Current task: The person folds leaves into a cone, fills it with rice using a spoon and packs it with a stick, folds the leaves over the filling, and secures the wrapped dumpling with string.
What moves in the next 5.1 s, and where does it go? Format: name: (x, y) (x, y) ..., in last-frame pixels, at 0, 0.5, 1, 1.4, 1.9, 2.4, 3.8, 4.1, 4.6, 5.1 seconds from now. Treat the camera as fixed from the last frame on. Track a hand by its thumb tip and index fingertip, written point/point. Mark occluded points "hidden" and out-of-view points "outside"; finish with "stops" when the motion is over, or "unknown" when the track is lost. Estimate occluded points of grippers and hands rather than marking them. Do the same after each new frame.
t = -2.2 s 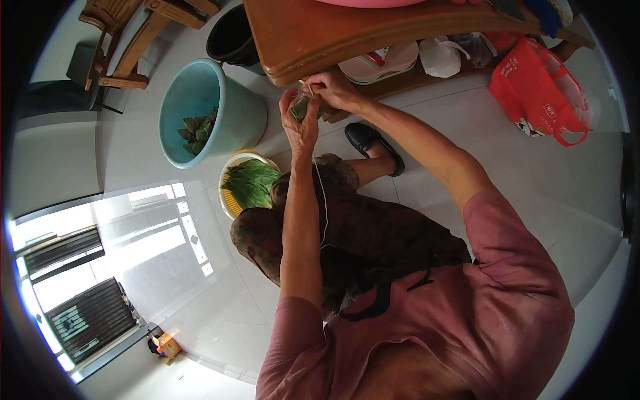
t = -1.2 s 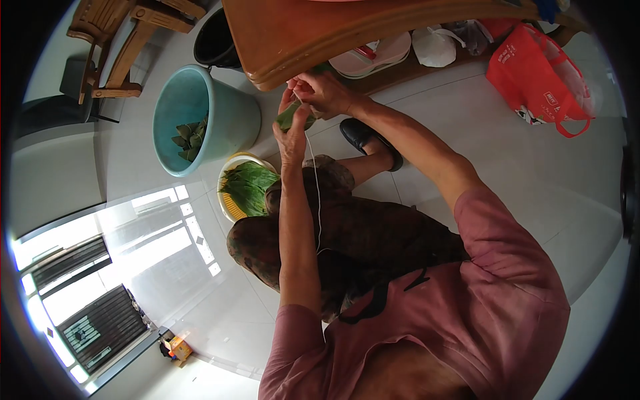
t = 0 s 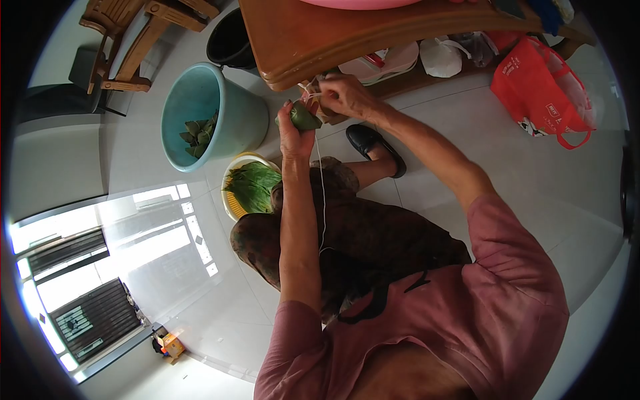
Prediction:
green leaf-wrapped dumpling: (303, 117) (300, 115) (302, 113) (299, 111) (302, 106) (301, 108) (313, 106) (314, 106) (310, 98) (314, 105)
white string: (320, 165) (311, 168) (312, 171) (390, 76) (432, 106) (335, 100) (327, 130) (329, 140) (308, 121) (335, 119)
left hand: (283, 101)/(301, 98) (282, 102)/(291, 97) (285, 97)/(297, 93) (286, 94)/(293, 92) (289, 89)/(298, 85) (288, 91)/(298, 88) (307, 87)/(317, 89) (307, 86)/(313, 91) (297, 87)/(311, 91) (306, 88)/(317, 88)
right hand: (325, 94)/(325, 90) (311, 101)/(311, 92) (345, 95)/(346, 95) (479, 55)/(478, 55) (547, 151)/(555, 146) (357, 110)/(347, 91) (321, 136)/(327, 136) (322, 139)/(329, 141) (301, 122)/(304, 130) (328, 112)/(332, 127)

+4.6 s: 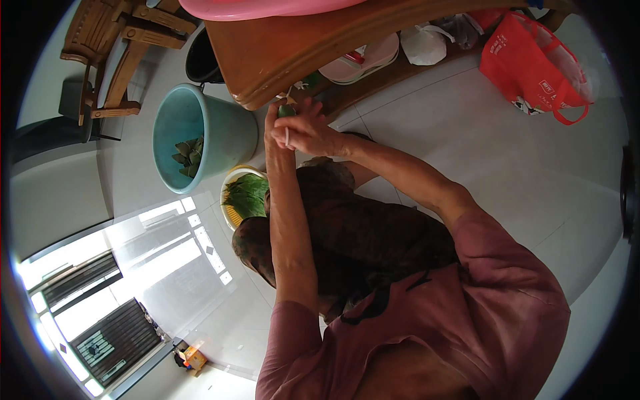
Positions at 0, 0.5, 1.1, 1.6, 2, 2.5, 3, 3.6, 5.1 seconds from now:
green leaf-wrapped dumpling: (287, 110) (293, 116) (293, 112) (295, 121) (296, 125) (292, 122) (291, 121) (293, 123) (276, 120)
white string: (287, 135) (314, 129) (314, 123) (307, 155) (306, 160) (308, 158) (312, 145) (308, 163) (347, 122)
left hand: (272, 101)/(287, 102) (283, 100)/(294, 97) (280, 99)/(297, 98) (279, 111)/(306, 111) (285, 106)/(304, 111) (284, 107)/(292, 111) (279, 118)/(297, 107) (281, 108)/(301, 109) (287, 110)/(290, 115)
right hand: (279, 138)/(284, 144) (306, 123)/(313, 138) (306, 116)/(310, 135) (300, 157)/(310, 159) (299, 160)/(310, 161) (303, 158)/(309, 161) (302, 139)/(309, 155) (301, 162)/(309, 164) (397, 114)/(398, 117)

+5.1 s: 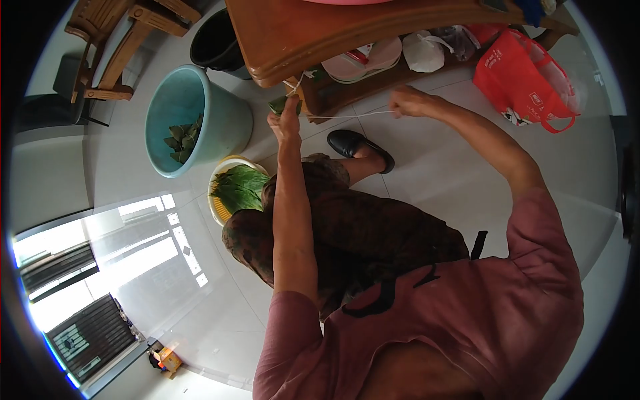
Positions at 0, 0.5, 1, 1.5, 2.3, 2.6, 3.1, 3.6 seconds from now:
green leaf-wrapped dumpling: (283, 105) (290, 107) (296, 109) (297, 109) (292, 114) stops
white string: (350, 115) hidden hidden hidden (308, 114) (298, 89) (310, 113) (342, 86)
left hand: (295, 96)/(296, 102) (303, 100)/(288, 103) (311, 103)/(287, 99) (308, 107)/(286, 94) (288, 98)/(299, 96) (289, 98)/(302, 97) (287, 99)/(298, 98) (285, 100)/(292, 99)
right hand: (399, 112)/(399, 114) (280, 108)/(279, 99) (254, 90)/(262, 87) (257, 93)/(264, 92) (313, 109)/(311, 100) (307, 108)/(304, 98) (306, 103)/(305, 110) (386, 81)/(384, 80)

